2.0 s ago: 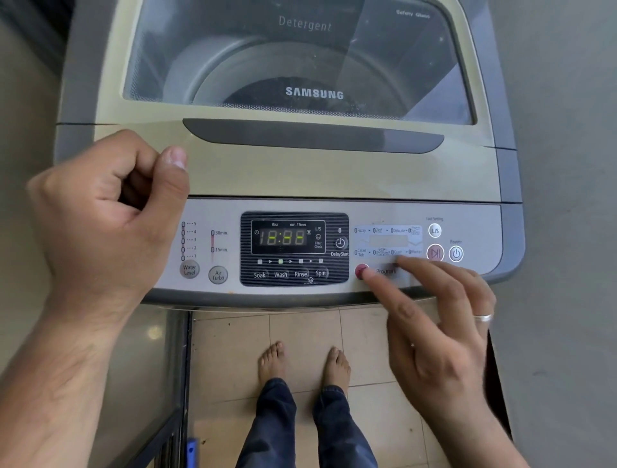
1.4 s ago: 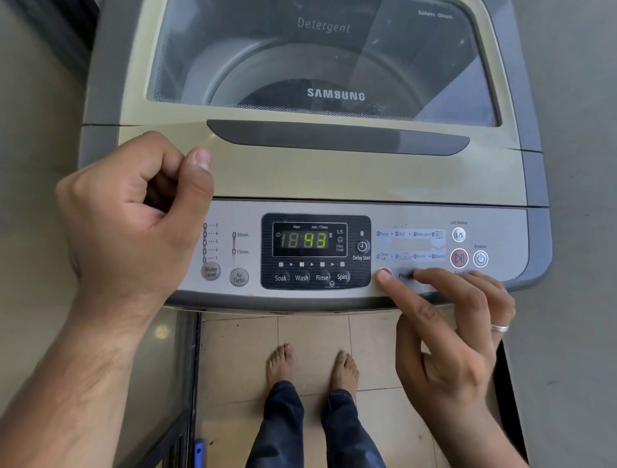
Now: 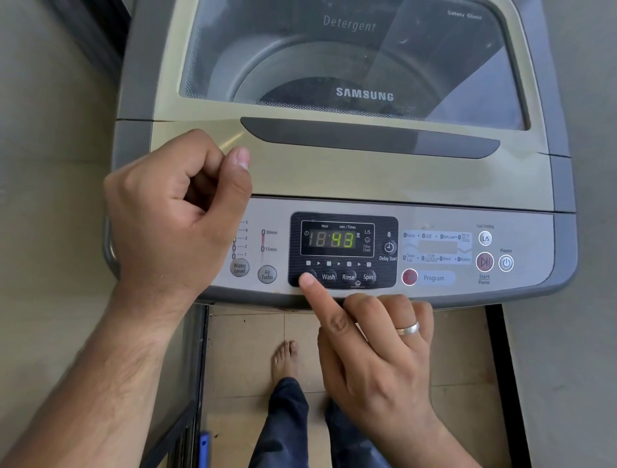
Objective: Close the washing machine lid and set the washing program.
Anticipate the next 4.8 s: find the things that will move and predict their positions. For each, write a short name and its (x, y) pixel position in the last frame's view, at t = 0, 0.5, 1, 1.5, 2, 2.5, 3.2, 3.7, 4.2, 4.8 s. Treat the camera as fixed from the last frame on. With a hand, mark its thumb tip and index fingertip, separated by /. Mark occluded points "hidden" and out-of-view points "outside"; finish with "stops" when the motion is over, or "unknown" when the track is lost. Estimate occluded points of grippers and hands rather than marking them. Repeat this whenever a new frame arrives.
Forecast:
left hand: (231, 145)/(211, 204) (229, 147)/(212, 205) (215, 131)/(203, 196) (191, 129)/(208, 190) (195, 129)/(201, 194) (203, 128)/(203, 195) (218, 128)/(204, 200) (216, 128)/(200, 198) (221, 137)/(199, 201) unknown
right hand: (345, 310)/(318, 275) (343, 310)/(314, 277) (296, 308)/(267, 277) (284, 307)/(248, 266) (284, 305)/(248, 264) (281, 305)/(248, 263) (404, 318)/(380, 296) (385, 311)/(369, 279) (387, 313)/(371, 283) (487, 292)/(496, 265)

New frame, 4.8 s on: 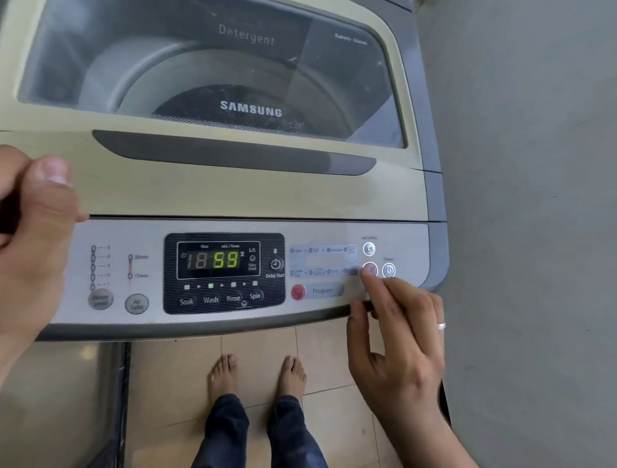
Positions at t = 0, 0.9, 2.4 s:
right hand: (373, 299)/(379, 274) (380, 295)/(386, 274) (383, 290)/(382, 272)

